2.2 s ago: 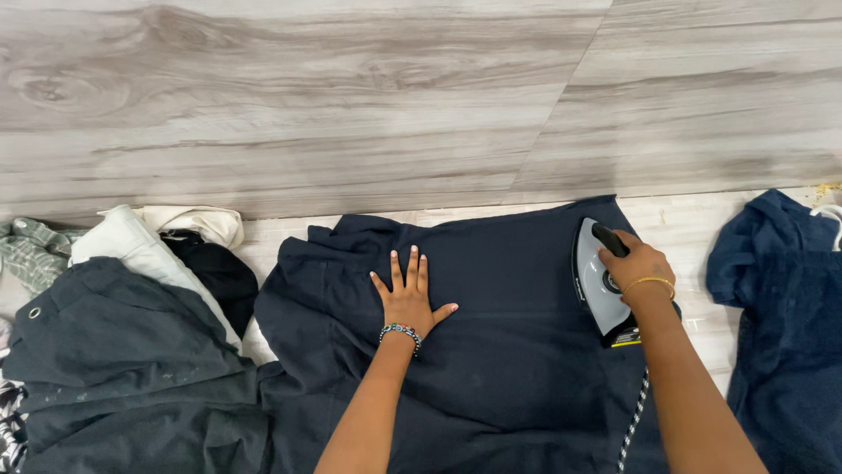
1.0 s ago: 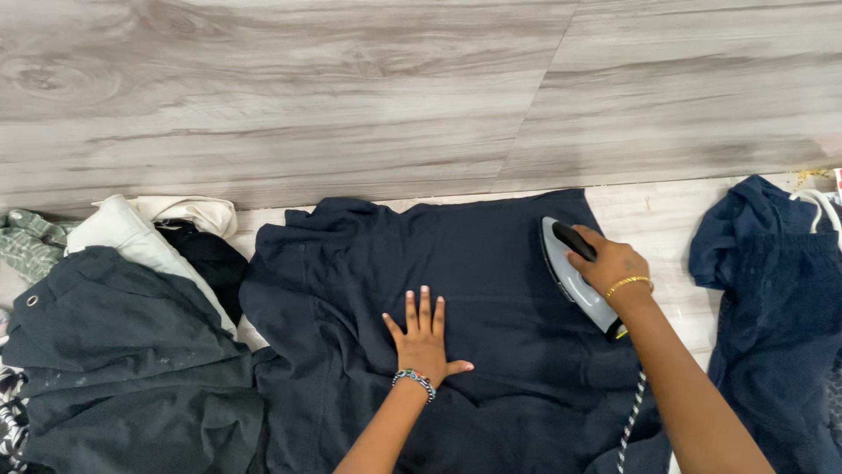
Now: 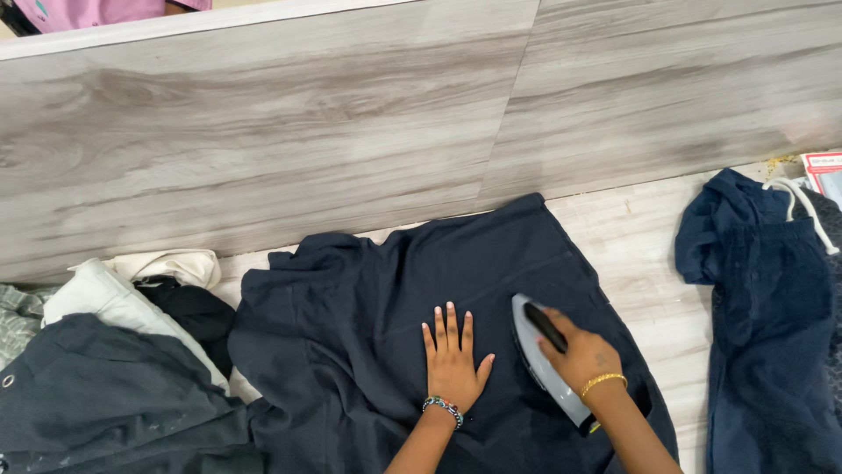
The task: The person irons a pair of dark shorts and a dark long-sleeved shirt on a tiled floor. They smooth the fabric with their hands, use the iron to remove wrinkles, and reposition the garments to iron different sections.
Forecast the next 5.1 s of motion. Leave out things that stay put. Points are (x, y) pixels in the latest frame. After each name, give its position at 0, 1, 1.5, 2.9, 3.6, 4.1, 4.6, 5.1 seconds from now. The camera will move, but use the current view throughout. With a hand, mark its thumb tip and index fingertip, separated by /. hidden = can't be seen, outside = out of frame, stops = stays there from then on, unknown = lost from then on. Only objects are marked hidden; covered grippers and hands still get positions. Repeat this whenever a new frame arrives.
grey and black clothes iron: (553, 361) (555, 334) (626, 344) (684, 347) stops
dark navy long-sleeved shirt: (428, 349) (428, 349) (428, 349) (413, 366) (421, 347) (422, 321) (417, 360) (298, 378)
left hand: (492, 356)/(465, 314) (469, 368)/(446, 323) (460, 356)/(439, 312) (404, 460)/(421, 431) (418, 347)/(390, 317) (391, 417)/(399, 388) (423, 436)/(443, 400) (247, 423)/(245, 415)
right hand: (544, 334)/(556, 305) (547, 307)/(557, 280) (613, 315)/(627, 292) (659, 434)/(657, 428) (504, 384)/(517, 360) (480, 420)/(469, 404) (590, 379)/(601, 348) (395, 347)/(378, 322)

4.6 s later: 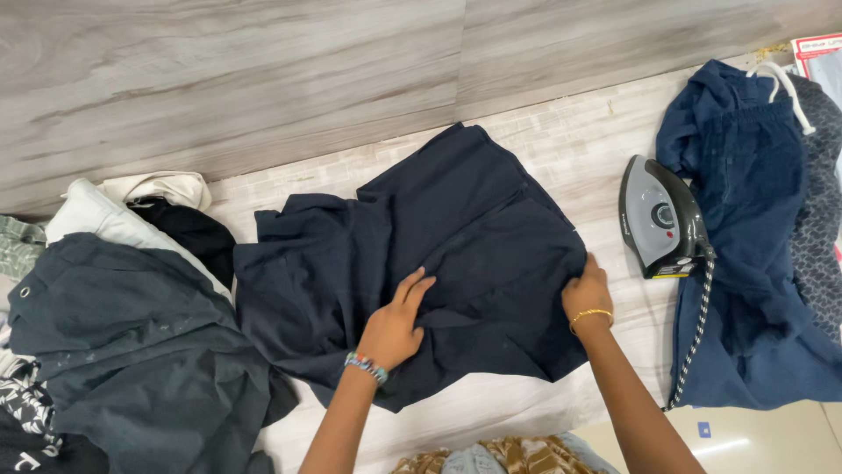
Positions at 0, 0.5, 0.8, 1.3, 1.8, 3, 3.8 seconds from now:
grey and black clothes iron: (660, 217) (660, 217) (660, 217) (660, 217) (648, 209) (516, 262) (483, 256)
dark navy long-sleeved shirt: (405, 270) (292, 298) (352, 300) (371, 274) (364, 277) stops
left hand: (415, 335)/(432, 303) (245, 334)/(242, 329) (359, 398)/(373, 348) (473, 296)/(457, 250) (464, 312)/(436, 268) (423, 295)/(417, 269) (427, 345)/(420, 275)
right hand: (573, 281)/(584, 251) (382, 254)/(363, 232) (566, 213)/(569, 179) (534, 252)/(548, 217) (642, 186)/(657, 162) (515, 248)/(506, 221) (480, 289)/(450, 287)

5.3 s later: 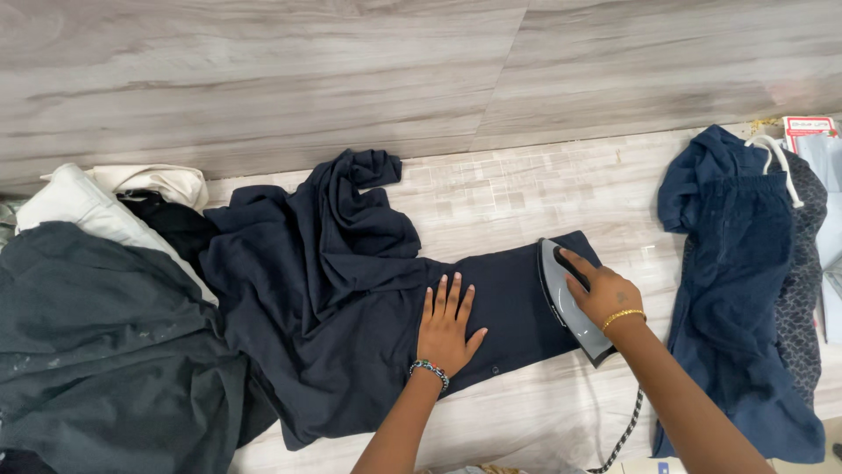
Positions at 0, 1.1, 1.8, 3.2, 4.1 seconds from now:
grey and black clothes iron: (576, 299) (654, 299) (654, 299) (533, 284) (495, 273)
dark navy long-sleeved shirt: (358, 300) (367, 301) (381, 250) (403, 263) (403, 263)
left hand: (485, 329)/(470, 286) (406, 400)/(405, 376) (460, 160)/(465, 145) (441, 358)/(458, 331) (453, 361)/(461, 335)
right hand: (568, 277)/(566, 249) (533, 366)/(530, 319) (565, 368)/(571, 354) (529, 286)/(527, 253) (486, 261)/(490, 228)

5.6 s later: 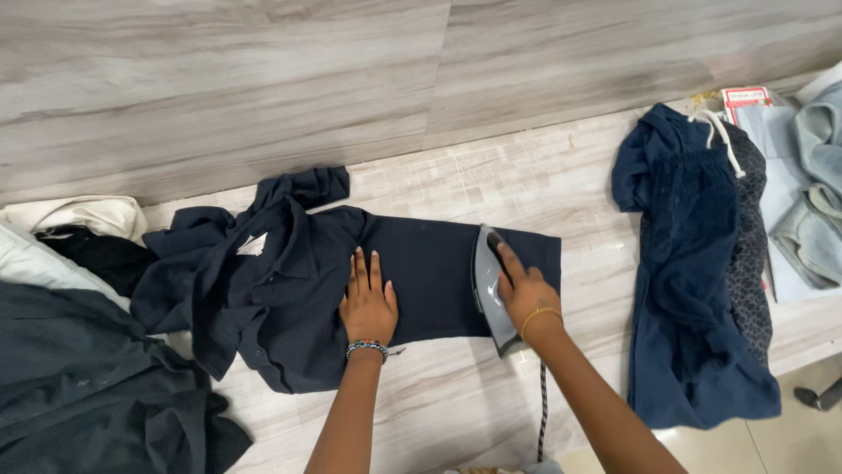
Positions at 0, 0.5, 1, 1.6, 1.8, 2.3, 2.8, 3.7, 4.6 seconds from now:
grey and black clothes iron: (500, 290) (520, 295) (549, 287) (599, 267) (588, 276) stops
dark navy long-sleeved shirt: (316, 283) (316, 283) (316, 283) (316, 283) (314, 298) (262, 332) (256, 359) (218, 344) (302, 226)
left hand: (390, 283)/(373, 253) (389, 280)/(372, 250) (435, 295)/(423, 261) (435, 309)/(440, 280) (454, 363)/(466, 355) (410, 405)/(395, 432) (234, 331)/(174, 373) (51, 254)/(54, 241) (403, 306)/(393, 281)
right hand: (500, 276)/(502, 245) (523, 279)/(526, 248) (552, 274)/(559, 245) (598, 252)/(607, 222) (491, 283)/(490, 252) (366, 384)/(364, 357) (319, 377)/(318, 367) (393, 164)/(388, 167) (520, 296)/(514, 288)

